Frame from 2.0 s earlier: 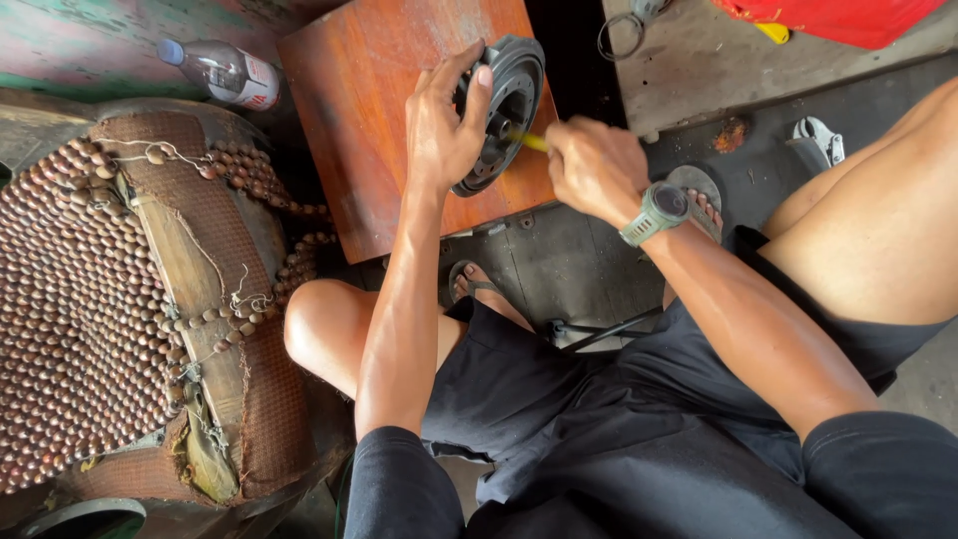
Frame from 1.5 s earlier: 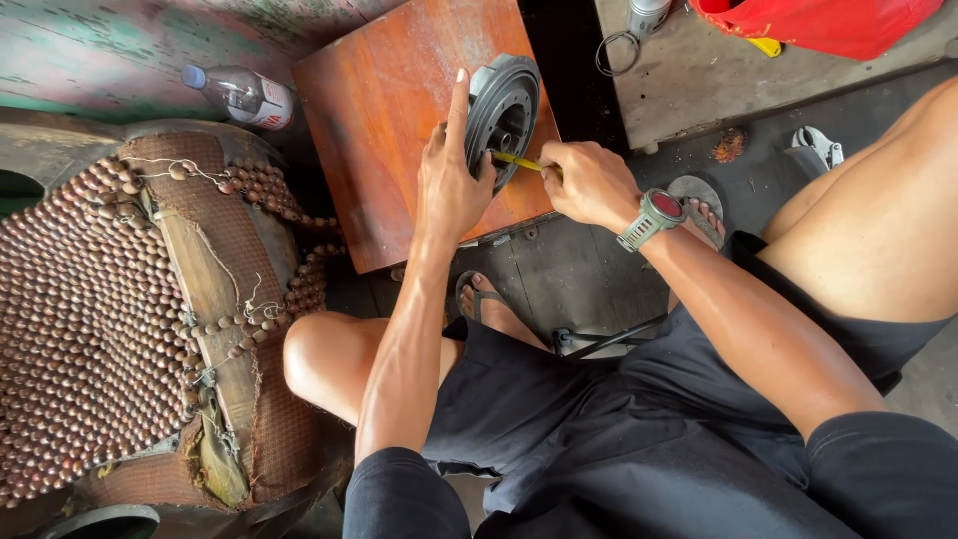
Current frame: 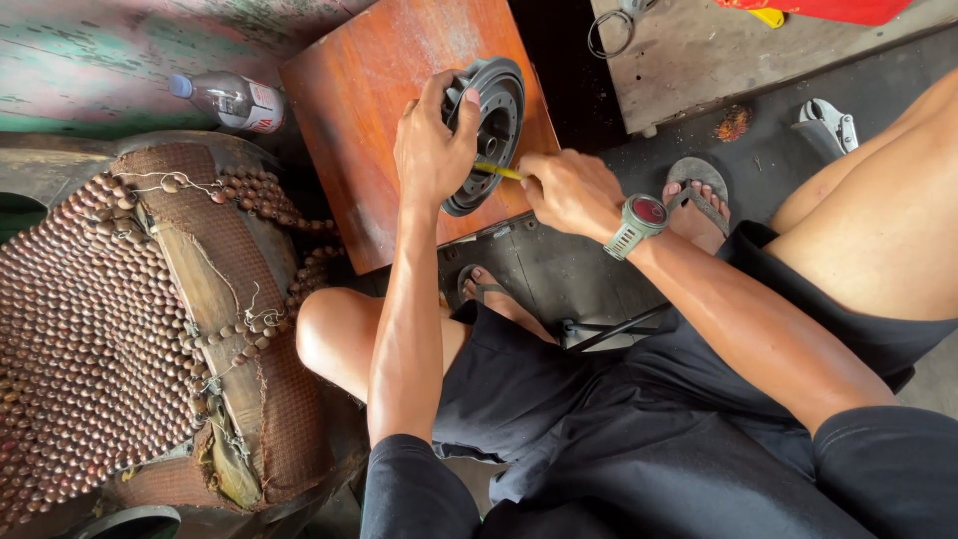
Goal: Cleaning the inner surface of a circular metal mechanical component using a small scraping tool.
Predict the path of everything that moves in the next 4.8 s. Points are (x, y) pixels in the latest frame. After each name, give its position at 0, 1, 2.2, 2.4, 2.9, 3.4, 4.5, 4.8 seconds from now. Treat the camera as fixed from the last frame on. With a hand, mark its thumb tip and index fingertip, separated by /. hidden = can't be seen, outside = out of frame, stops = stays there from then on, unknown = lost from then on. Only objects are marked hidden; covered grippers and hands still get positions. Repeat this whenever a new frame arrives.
small yellow-handled brush: (510, 174) (512, 161) (493, 166) (491, 167) (495, 166) (507, 155) (530, 159) (522, 156)
left hand: (471, 94)/(465, 81) (478, 94)/(468, 69) (450, 84)/(435, 62) (447, 84)/(434, 62) (462, 86)/(445, 60) (471, 84)/(452, 59) stops
right hand: (530, 179)/(538, 195) (543, 160)/(534, 170) (496, 182)/(493, 175) (498, 184)/(496, 180) (504, 186)/(496, 184) (513, 169)/(510, 180) (545, 167)/(539, 161) (542, 156)/(537, 169)

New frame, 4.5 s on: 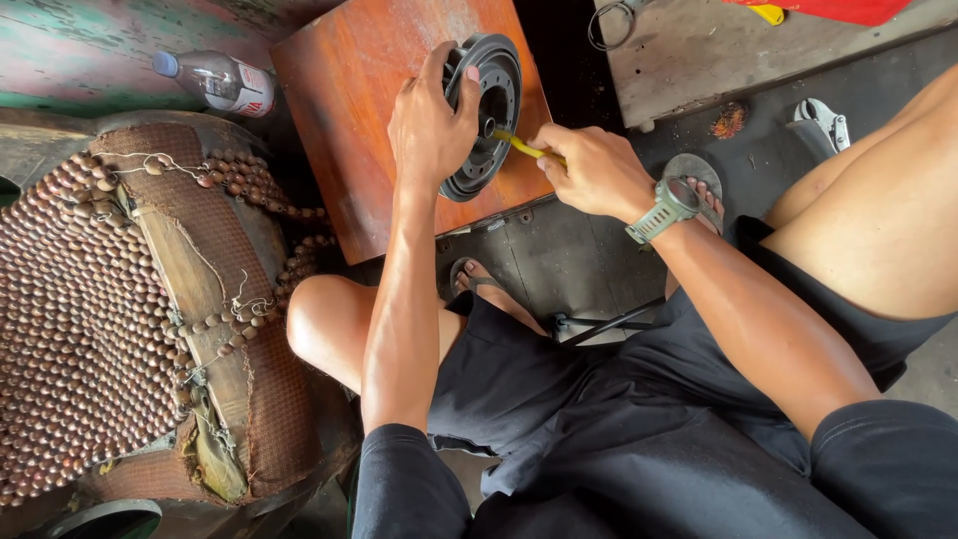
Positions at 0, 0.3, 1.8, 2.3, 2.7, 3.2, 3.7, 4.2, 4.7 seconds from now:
small yellow-handled brush: (528, 150) (520, 147) (518, 138) (526, 134) (513, 146) (510, 157) (528, 137) (529, 142) (527, 150)
right hand: (543, 158)/(537, 153) (541, 147)/(535, 160) (538, 134)/(536, 152) (547, 133)/(540, 143) (537, 146)/(535, 160) (533, 158)/(530, 168) (549, 140)/(542, 145) (551, 153)/(547, 158) (549, 158)/(544, 164)

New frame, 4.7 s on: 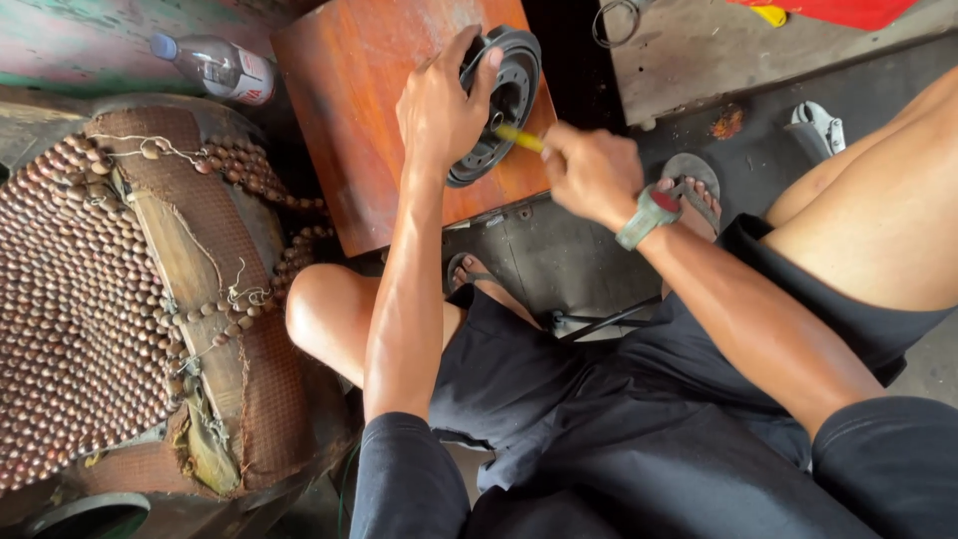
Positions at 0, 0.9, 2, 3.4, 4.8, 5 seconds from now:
small yellow-handled brush: (531, 142) (531, 136) (542, 121) (523, 149) (532, 133) (527, 141)
left hand: (496, 58)/(479, 27) (494, 56)/(474, 37) (475, 50)/(476, 40) (476, 53)/(476, 42) (477, 76)/(476, 63) (478, 74)/(476, 67)
right hand: (554, 152)/(548, 157) (554, 143)/(551, 153) (566, 125)/(565, 140) (543, 155)/(544, 162) (545, 131)/(549, 143) (543, 146)/(540, 156)

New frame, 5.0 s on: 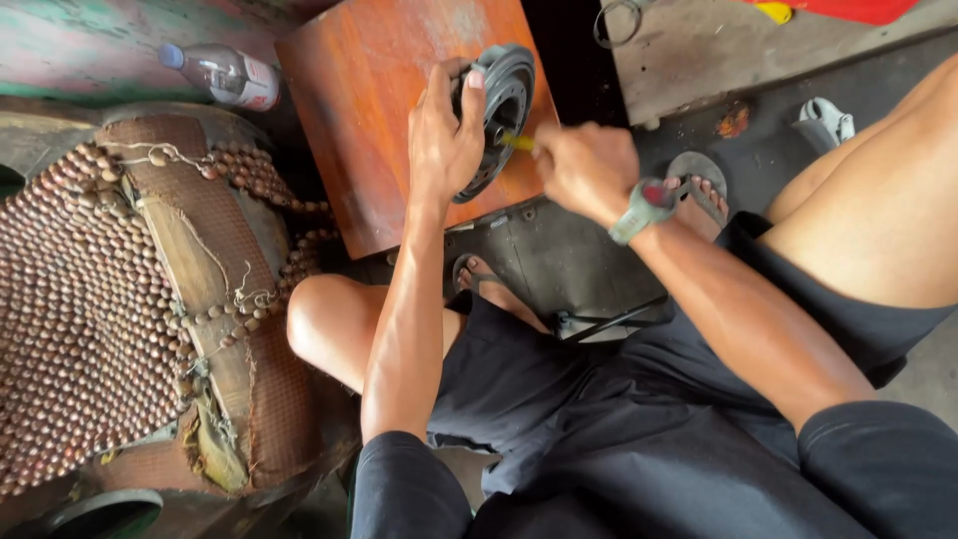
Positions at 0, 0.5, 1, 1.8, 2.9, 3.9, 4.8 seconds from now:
small yellow-handled brush: (528, 144) (533, 138) (531, 137) (526, 148) (514, 160) (537, 150) (514, 170)
left hand: (475, 80)/(475, 72) (475, 84)/(476, 82) (477, 88)/(476, 86) (479, 86)/(477, 87) (477, 92)/(469, 96) stops
right hand: (545, 149)/(542, 159) (551, 137)/(551, 148) (551, 138)/(552, 147) (535, 151)/(541, 159) (529, 163)/(534, 167) (561, 145)/(572, 165) (528, 174)/(534, 175)

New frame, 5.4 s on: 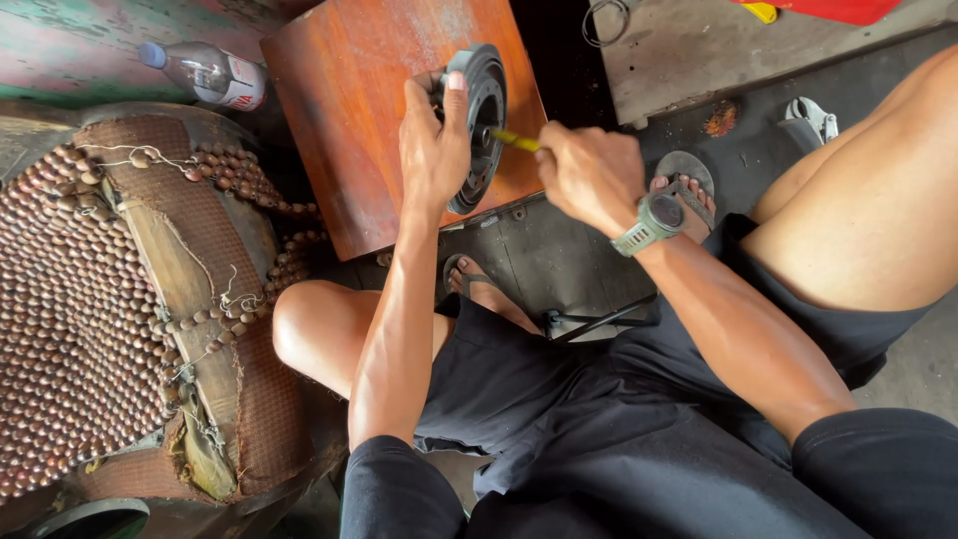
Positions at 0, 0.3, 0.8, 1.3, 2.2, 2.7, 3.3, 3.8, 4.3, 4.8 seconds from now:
round dark gray metal plate with hub: (473, 129) (470, 125) (462, 121) (456, 128) (464, 135) (462, 139) (461, 138) (460, 137) (458, 133) (449, 143)
small yellow-handled brush: (528, 144) (557, 110) (510, 150) (544, 101) (499, 162) (507, 132) (495, 156) (522, 118) (541, 102) (521, 124)
left hand: (453, 79)/(449, 91) (442, 74)/(442, 85) (413, 69)/(423, 88) (404, 80)/(403, 94) (419, 102)/(418, 112) (416, 107)/(418, 119) (417, 101)/(415, 117) (415, 100)/(414, 114) (422, 96)/(410, 103) (436, 143)/(371, 86)
right hand: (546, 149)/(550, 159) (579, 118)/(576, 126) (527, 158)/(528, 161) (553, 119)/(560, 119) (503, 178)/(506, 156) (509, 177)/(516, 159) (510, 176)/(509, 168) (533, 153)/(536, 144) (546, 136)/(552, 125) (526, 146)/(530, 132)

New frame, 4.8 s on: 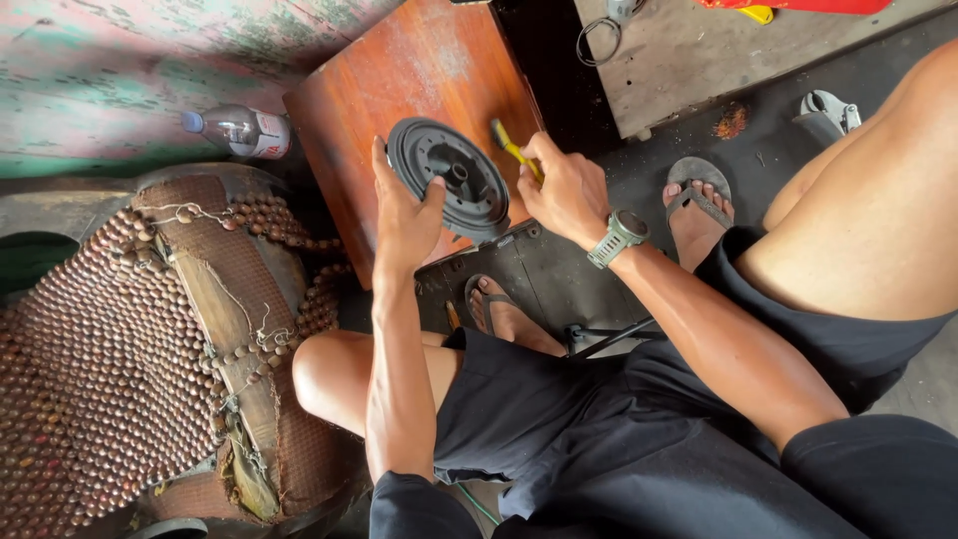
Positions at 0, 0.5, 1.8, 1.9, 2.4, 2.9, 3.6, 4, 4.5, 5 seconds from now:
small yellow-handled brush: (518, 153) (489, 193) (484, 167) (515, 133) (476, 178) (487, 163) (480, 166) (482, 160) (508, 125) (502, 146)
left hand: (437, 180)/(374, 134) (411, 145)/(393, 134) (396, 140)/(389, 132) (397, 139)/(391, 131) (401, 136)/(394, 128) (400, 137)/(396, 127) (398, 139)/(392, 132) (399, 135)/(395, 127) (412, 141)/(377, 134) (433, 200)/(362, 157)
right hand: (524, 173)/(527, 159) (510, 210)/(501, 204) (511, 188)/(513, 187) (529, 168)/(534, 164) (502, 202)/(501, 202) (512, 186)/(508, 185) (506, 185)/(516, 191) (508, 180)/(502, 181) (525, 153)/(521, 154) (515, 163)/(514, 163)

